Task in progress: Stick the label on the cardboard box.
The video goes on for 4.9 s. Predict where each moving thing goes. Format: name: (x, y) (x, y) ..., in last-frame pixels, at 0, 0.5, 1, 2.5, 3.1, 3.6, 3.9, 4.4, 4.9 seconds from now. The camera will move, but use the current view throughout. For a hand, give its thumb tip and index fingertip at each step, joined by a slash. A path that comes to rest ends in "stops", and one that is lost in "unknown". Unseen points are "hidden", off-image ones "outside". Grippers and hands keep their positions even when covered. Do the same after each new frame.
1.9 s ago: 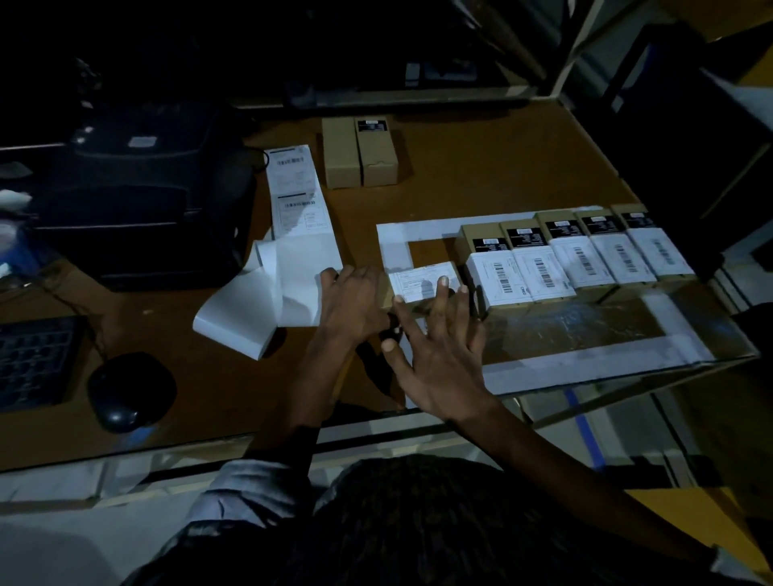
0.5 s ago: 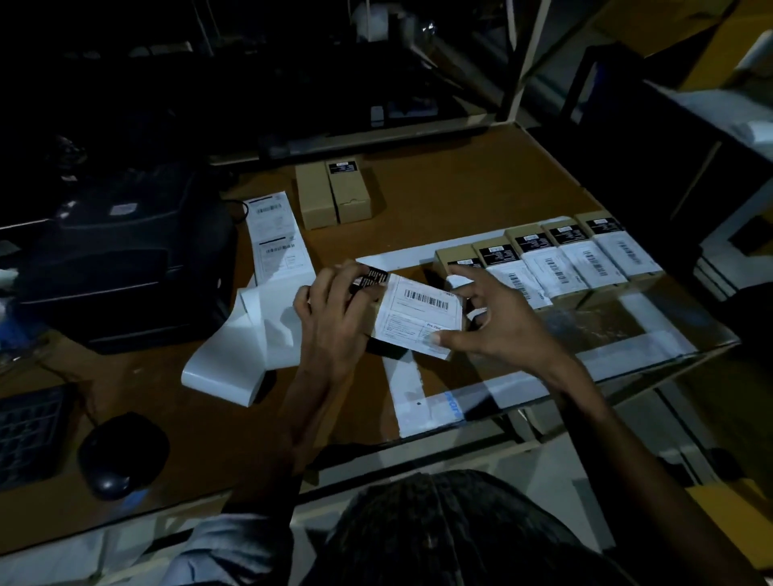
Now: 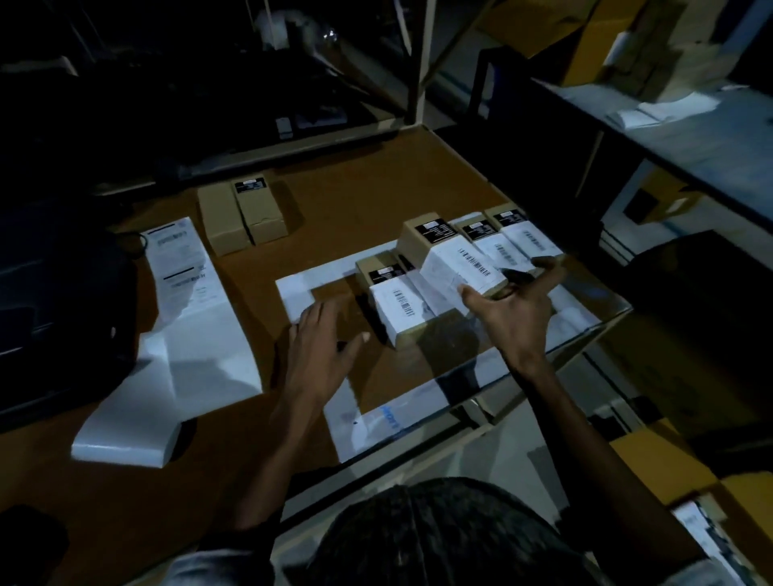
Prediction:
cardboard box with black sticker and shipping label: (451, 260) (532, 219) (528, 218) stops
cardboard box with black sticker: (260, 208) (260, 208) (260, 208) (249, 199) (288, 225) (318, 280) (311, 329) (315, 361) (303, 372)
left hand: (365, 331)/(350, 297) (430, 309)/(419, 282) (431, 307)/(419, 283) (226, 245)/(224, 218) (229, 221)/(219, 205) (259, 225)/(262, 230) (251, 293)/(230, 301) unknown
right hand: (463, 286)/(519, 262) (541, 229)/(592, 226) (534, 246)/(578, 224) (250, 231)/(264, 218) (290, 242)/(329, 233) (343, 302)/(369, 259) (343, 346)/(353, 285) (350, 362)/(341, 296) (283, 332)/(281, 302)

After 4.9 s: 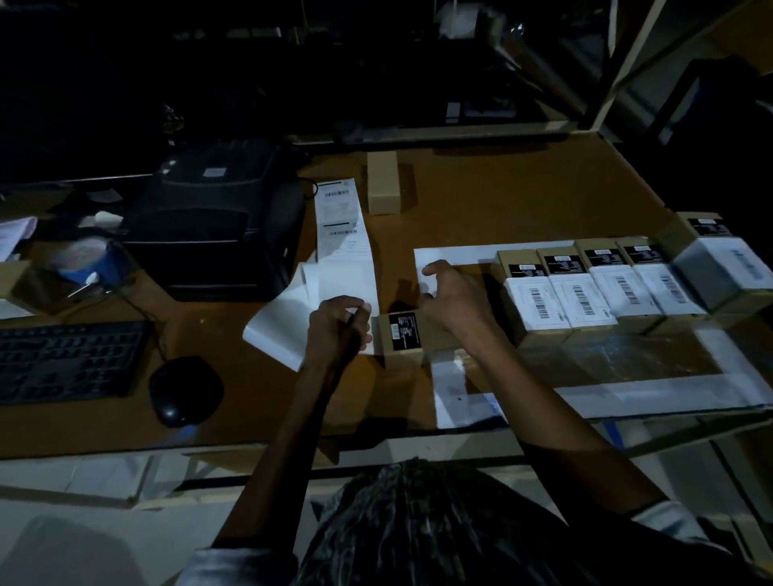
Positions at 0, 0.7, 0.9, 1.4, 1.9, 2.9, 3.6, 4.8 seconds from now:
white barcode shipping label: (342, 242) (344, 242) (340, 245) (341, 219) (344, 228) (334, 252) (347, 265) (281, 201)
long white label backing strip: (320, 288) (315, 283) (313, 278) (320, 285) (338, 279) (335, 291) (331, 296) (337, 278)
left hand: (368, 303)/(370, 311) (336, 302)/(333, 292) (334, 291)/(333, 285) (331, 238)/(326, 230) (346, 236)/(334, 217) (339, 264)/(341, 262) (316, 230)/(319, 240) (193, 165)/(201, 178)
right hand: (421, 293)/(426, 266) (344, 268)/(353, 265) (346, 262)/(348, 257) (354, 234)/(353, 223) (358, 241)/(357, 221) (352, 272)/(349, 260) (355, 278)/(351, 262) (386, 272)/(398, 261)

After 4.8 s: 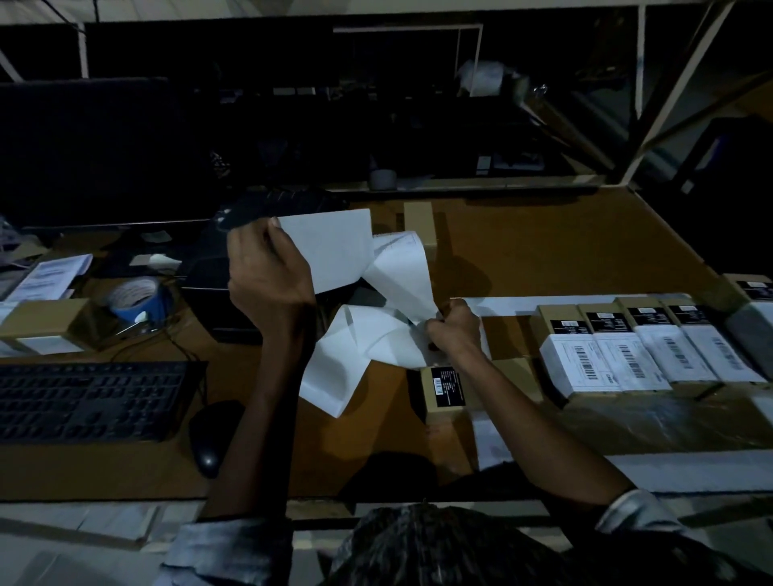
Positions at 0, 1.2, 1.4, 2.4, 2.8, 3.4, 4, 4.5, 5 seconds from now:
white barcode shipping label: (326, 250) (396, 251) (406, 248) (490, 351) (513, 362) (519, 378) (499, 387) (500, 388) (503, 394)
left hand: (266, 226)/(269, 236) (386, 278)/(387, 276) (415, 301)/(415, 293) (498, 300)/(488, 302) (517, 307)/(511, 309) (510, 319)/(499, 326) (497, 342)/(490, 345) (500, 350)/(484, 350) (502, 353)/(491, 352)
right hand: (426, 322)/(437, 312) (420, 241)/(390, 271) (416, 269)/(409, 266) (499, 359)/(502, 340) (511, 374)/(510, 370) (531, 399)/(527, 406) (510, 412)/(507, 419) (510, 408)/(509, 421) (514, 415)/(513, 419)

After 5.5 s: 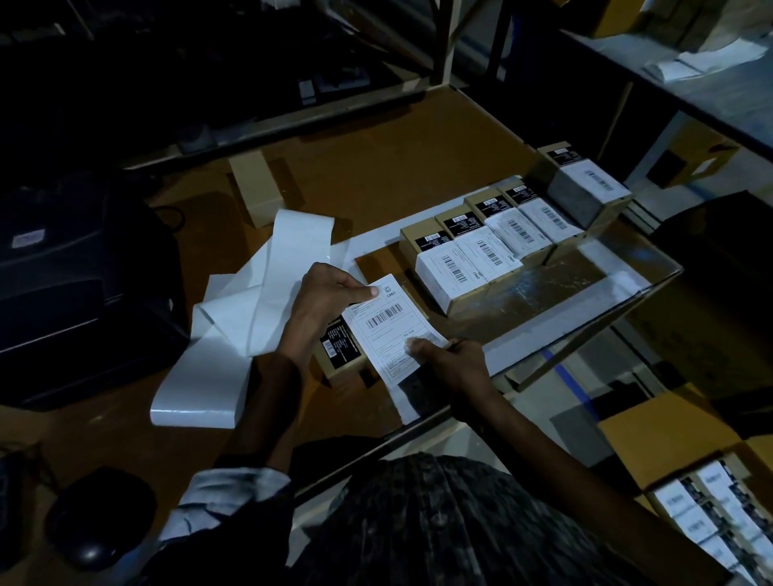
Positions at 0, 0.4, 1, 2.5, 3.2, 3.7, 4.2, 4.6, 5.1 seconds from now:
left hand: (379, 292)/(370, 295) (380, 293)/(370, 295) (381, 293)/(371, 296) (380, 292)/(352, 275) (345, 314)/(310, 284) (335, 318)/(315, 291) (331, 315)/(313, 292) (328, 316)/(309, 295) (326, 322)/(306, 298)
right hand: (408, 347)/(411, 351) (407, 348)/(412, 353) (410, 347)/(413, 351) (412, 330)/(422, 345) (359, 347)/(371, 313) (350, 347)/(366, 313) (341, 356)/(354, 325) (345, 356)/(351, 320) (342, 372)/(351, 330)

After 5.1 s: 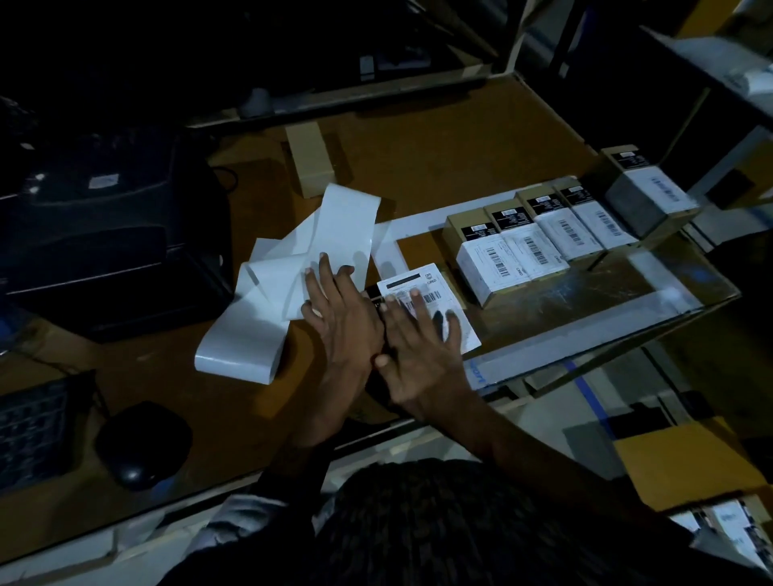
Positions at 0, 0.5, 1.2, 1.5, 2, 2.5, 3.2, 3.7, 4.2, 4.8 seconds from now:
left hand: (364, 298)/(348, 271) (357, 306)/(344, 275) (406, 293)/(394, 270) (404, 292)/(406, 284) (401, 293)/(389, 292) (391, 290)/(387, 296) (387, 289)/(387, 297) (385, 288)/(385, 298) (385, 286)/(383, 297) (378, 288)/(370, 287)
right hand: (377, 347)/(389, 308) (424, 338)/(434, 303) (425, 297)/(424, 266) (422, 297)/(423, 265) (422, 291)/(434, 256) (417, 280)/(409, 274) (442, 282)/(423, 277) (447, 280)/(432, 277) (443, 281)/(432, 279) (483, 301)/(454, 273)

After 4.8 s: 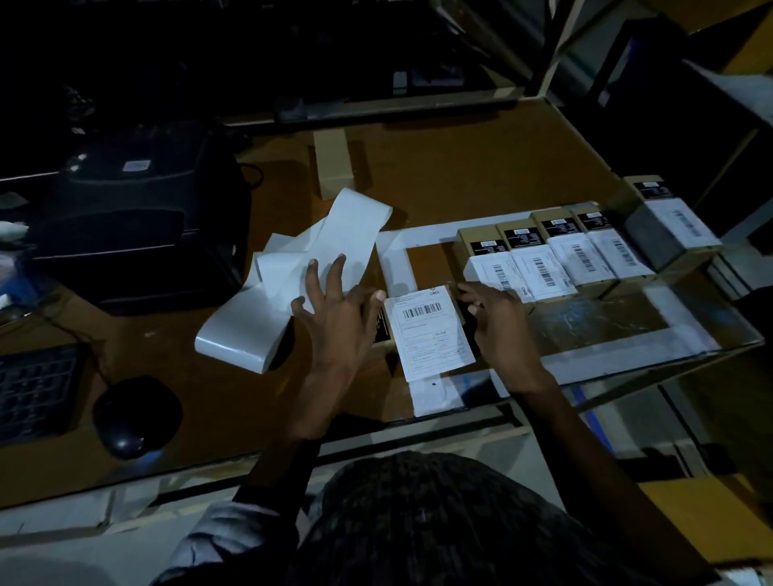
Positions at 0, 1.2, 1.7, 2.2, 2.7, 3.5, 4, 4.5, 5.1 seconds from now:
cardboard box with black sticker: (407, 319) (394, 316) (392, 307) (391, 309) (392, 308) (393, 306) (399, 303) (393, 302) (387, 302)
white barcode shipping label: (429, 333) (410, 297) (408, 271) (406, 273) (399, 280) (404, 299) (408, 297) (405, 297) (401, 299)
left hand: (378, 291)/(372, 291) (377, 313)/(368, 260) (378, 298)/(371, 236) (396, 318)/(398, 227) (397, 317)/(400, 236) (405, 319)/(393, 254) (389, 319)/(386, 287) (389, 327)/(374, 272) (380, 314)/(369, 290)
right hand: (483, 316)/(456, 285) (449, 311)/(442, 286) (441, 295)/(445, 266) (427, 321)/(408, 267) (424, 314)/(407, 281) (425, 328)/(417, 285) (428, 311)/(424, 295) (413, 327)/(424, 298) (391, 323)/(428, 276)

